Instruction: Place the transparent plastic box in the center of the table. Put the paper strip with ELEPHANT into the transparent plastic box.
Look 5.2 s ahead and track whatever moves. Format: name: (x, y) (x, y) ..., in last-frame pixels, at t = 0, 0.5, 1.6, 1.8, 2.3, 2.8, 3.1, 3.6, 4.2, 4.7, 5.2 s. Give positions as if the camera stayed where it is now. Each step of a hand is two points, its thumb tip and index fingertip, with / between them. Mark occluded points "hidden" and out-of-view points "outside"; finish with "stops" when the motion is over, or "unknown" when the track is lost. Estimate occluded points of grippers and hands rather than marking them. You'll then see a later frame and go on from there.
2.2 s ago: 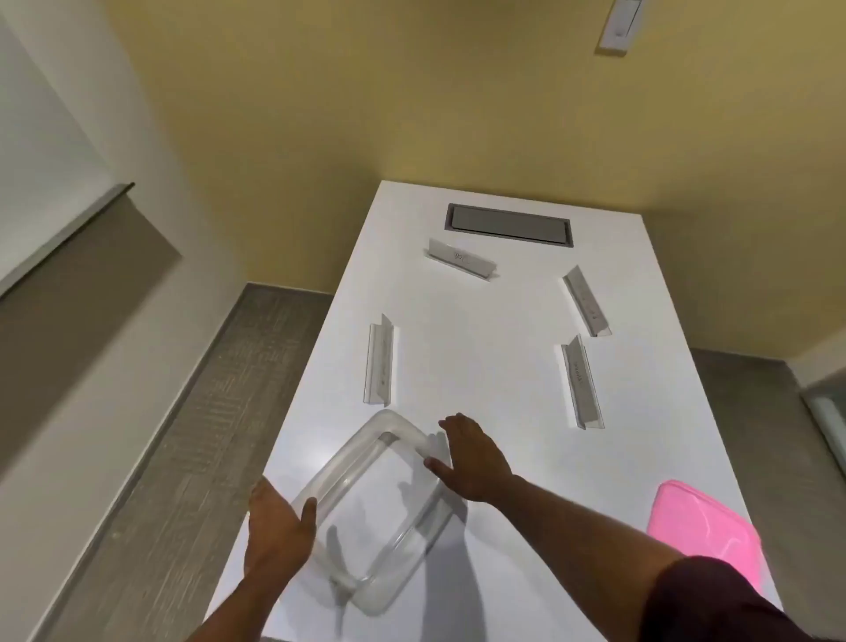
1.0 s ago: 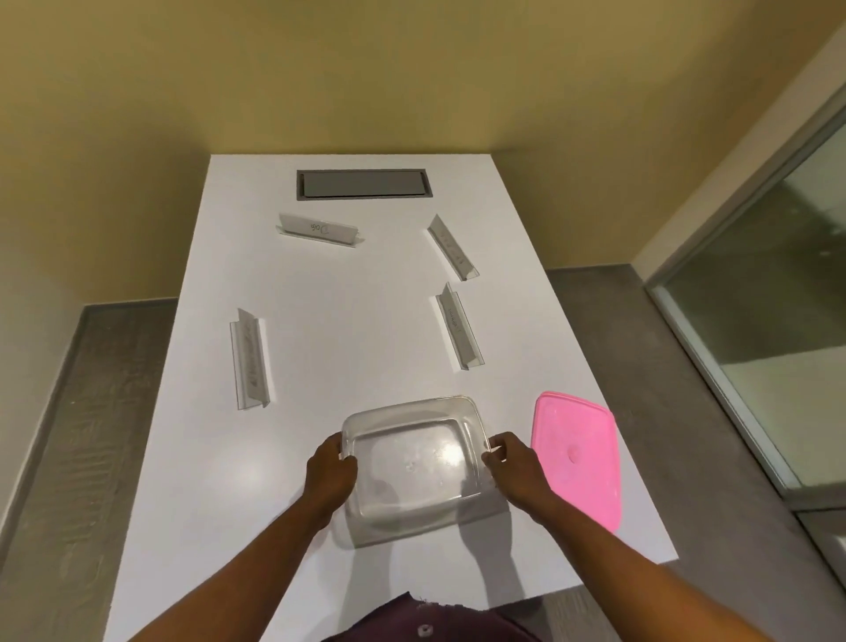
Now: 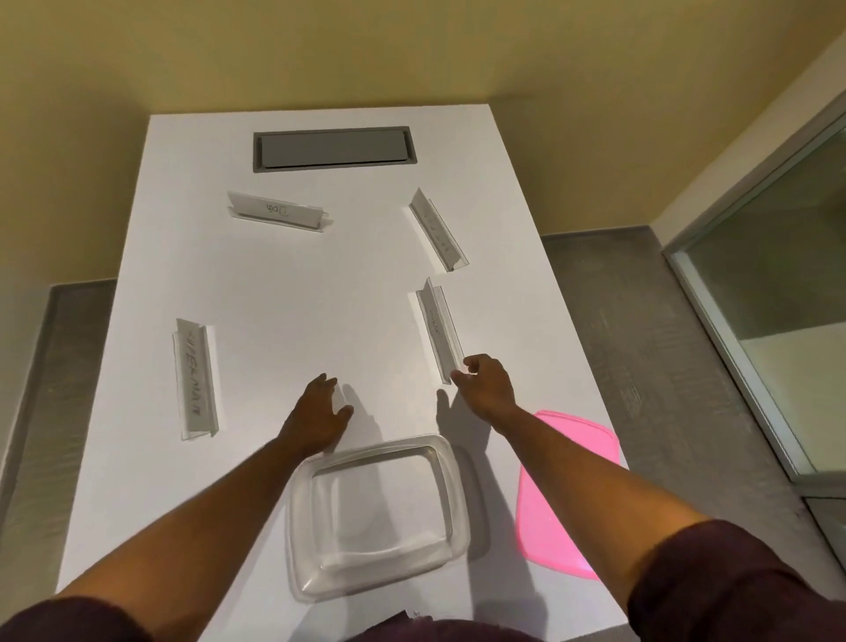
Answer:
ELEPHANT paper strip: (440, 331) (438, 327) (375, 459) (383, 491) (396, 423) (387, 467) (386, 487) (389, 523) (393, 532) stops
left hand: (350, 406)/(331, 380) (351, 412)/(335, 388) (318, 480)/(325, 458) (329, 499)/(337, 476) (377, 506)/(361, 444) (352, 529)/(358, 454) (343, 543)/(359, 475) (327, 547)/(342, 522) (327, 547)/(343, 530) (317, 508)/(325, 506) (173, 408)/(162, 408)
right hand: (455, 374)/(465, 365) (465, 361)/(460, 361) (415, 440)/(413, 431) (387, 518)/(389, 467) (369, 476)/(404, 446) (406, 486)/(417, 432) (432, 486)/(413, 463) (434, 519)/(418, 512) (438, 518)/(419, 511) (376, 483)/(389, 490) (240, 395)/(243, 398)

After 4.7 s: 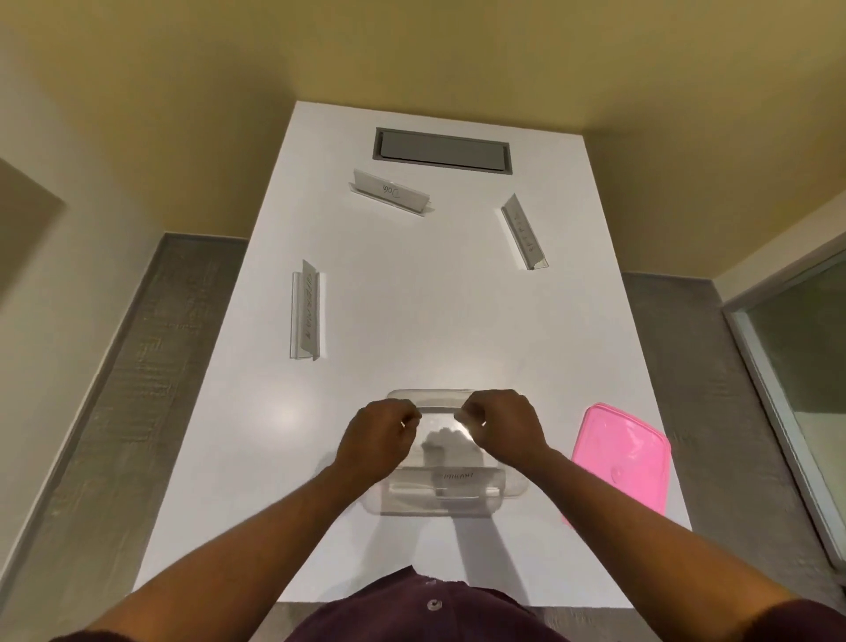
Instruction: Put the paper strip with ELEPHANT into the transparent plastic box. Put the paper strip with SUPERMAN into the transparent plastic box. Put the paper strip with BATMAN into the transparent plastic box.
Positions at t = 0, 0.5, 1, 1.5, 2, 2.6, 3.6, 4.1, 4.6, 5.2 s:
SUPERMAN paper strip: (307, 310) (300, 300) (304, 296) (351, 303) (444, 402) (448, 475) stops
BATMAN paper strip: (524, 232) (524, 232) (524, 232) (524, 232) (524, 232) (524, 232) (524, 232) (524, 232) (520, 229) (506, 259)
left hand: (412, 418)/(417, 421) (299, 323)/(287, 323) (298, 322)/(292, 322) (349, 328)/(343, 329) (406, 364)/(407, 346) (409, 468)/(407, 452) (429, 405)/(418, 412) (408, 332)/(402, 306) (407, 325)/(400, 297) (447, 307)/(435, 287)
right hand: (461, 413)/(470, 422) (359, 320)/(359, 324) (316, 313)/(334, 308) (358, 327)/(359, 324) (472, 415)/(462, 398) (486, 467)/(473, 447) (489, 400)/(493, 407) (520, 284)/(520, 284) (534, 249)/(534, 257) (498, 284)/(510, 288)

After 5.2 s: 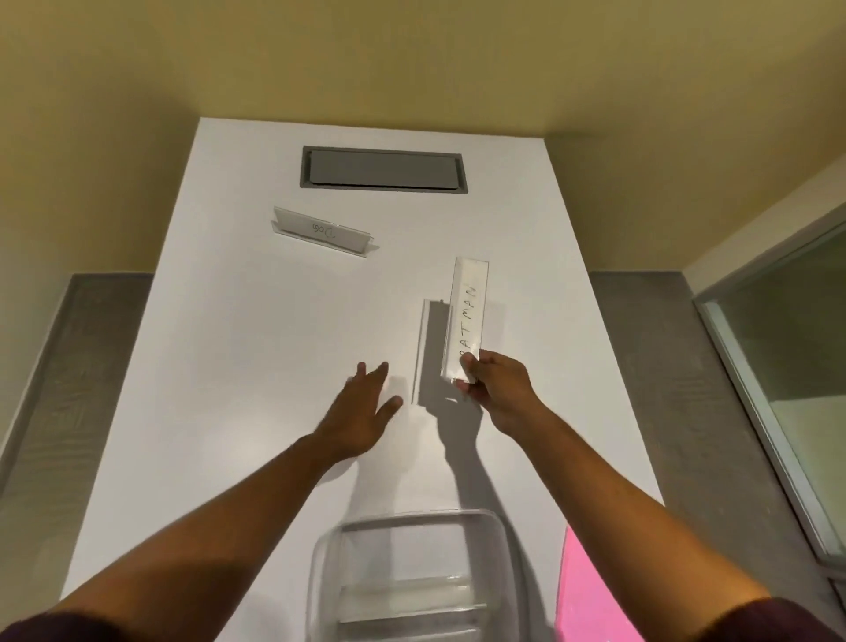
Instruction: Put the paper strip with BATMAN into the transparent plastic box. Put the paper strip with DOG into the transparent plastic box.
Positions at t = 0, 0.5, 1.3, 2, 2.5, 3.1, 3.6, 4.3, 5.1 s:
BATMAN paper strip: (467, 320) (429, 407) (434, 597) (422, 612) stops
DOG paper strip: (322, 232) (322, 232) (322, 232) (322, 232) (322, 232) (322, 232) (321, 231) (350, 260) (391, 454)
left hand: (398, 397)/(383, 364) (421, 457)/(411, 423) (372, 627)/(399, 582) (367, 628)/(381, 591) (339, 559)/(340, 536) (287, 429)/(269, 391) (282, 415)/(268, 381) (290, 408)/(273, 376) (375, 504)/(366, 463)
right hand: (459, 361)/(474, 370) (431, 480)/(425, 472) (482, 619)/(471, 568) (487, 623)/(472, 597) (450, 545)/(461, 543) (392, 331)/(388, 338) (353, 249)/(363, 221) (385, 303)/(377, 296) (418, 521)/(425, 493)

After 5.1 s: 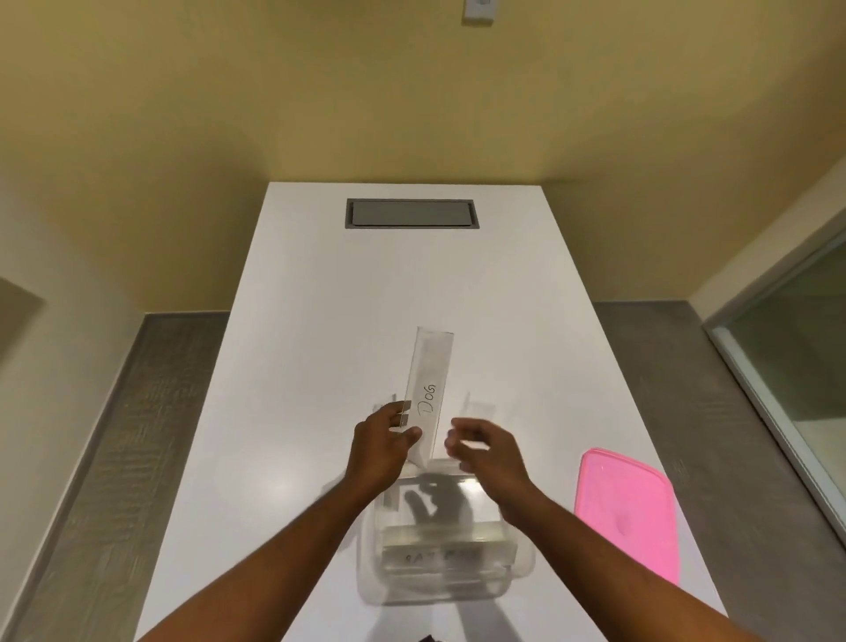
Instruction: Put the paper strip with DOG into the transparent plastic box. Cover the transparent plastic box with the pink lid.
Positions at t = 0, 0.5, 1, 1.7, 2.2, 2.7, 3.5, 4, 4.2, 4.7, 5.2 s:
transparent plastic box: (443, 524) (443, 524) (443, 524) (443, 524) (443, 524) (443, 524) (443, 524) (443, 524) (443, 524) (455, 532) (457, 535)
DOG paper strip: (427, 396) (461, 519) (457, 556) (454, 546) (454, 546) (454, 546) (454, 546) hidden hidden hidden hidden
pink lid: (627, 519) (627, 519) (627, 519) (627, 519) (608, 531) (615, 498) (481, 445) (456, 500) (452, 509) (456, 515) (457, 521)
left hand: (416, 430)/(408, 404) (418, 519)/(435, 485) (418, 548)/(432, 522) (510, 499)/(514, 496) (604, 512)/(580, 504) (610, 466)/(577, 464) (427, 452)/(430, 432) (382, 497)/(378, 468) (379, 511)/(369, 483) (388, 521)/(371, 488) (394, 522)/(373, 488)
right hand: (449, 441)/(454, 424) (499, 509)/(490, 485) (504, 540)/(490, 526) (576, 502)/(574, 497) (653, 552)/(674, 541) (671, 503)/(676, 490) (506, 524)/(520, 453) (509, 507)/(528, 477) (508, 507)/(526, 479) (527, 499)/(526, 474) (533, 499)/(525, 481)

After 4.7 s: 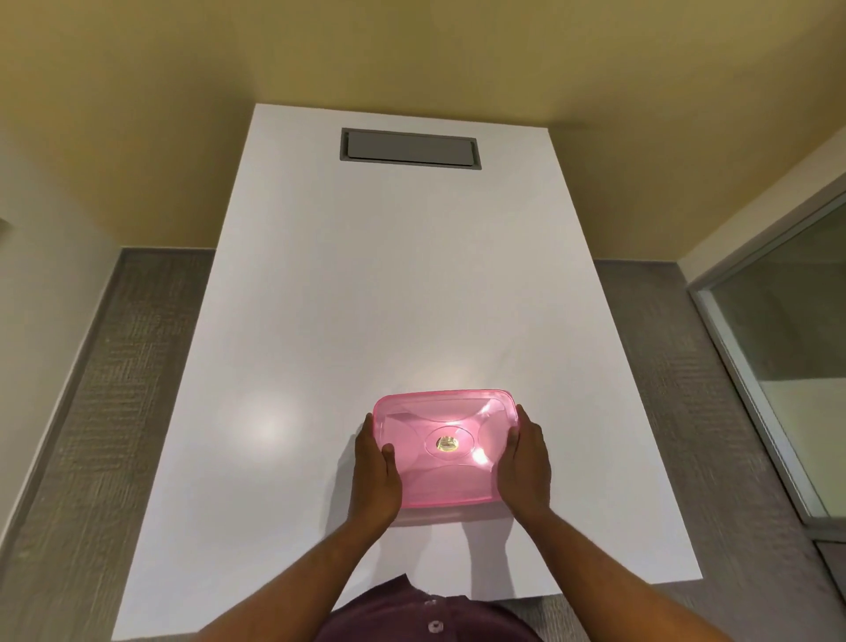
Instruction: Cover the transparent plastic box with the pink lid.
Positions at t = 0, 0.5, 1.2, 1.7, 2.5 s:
transparent plastic box: (447, 459) (449, 460) (448, 457) (450, 450) (437, 348)
pink lid: (447, 447) (448, 448) (448, 445) (449, 441) (436, 336)
left hand: (385, 446)/(368, 416) (391, 447)/(371, 416) (384, 402)/(381, 402) (383, 399)/(382, 406) (370, 314)/(373, 320)
right hand: (519, 430)/(519, 408) (525, 430)/(517, 414) (506, 381)/(503, 400) (501, 381)/(502, 398) (495, 315)/(482, 324)

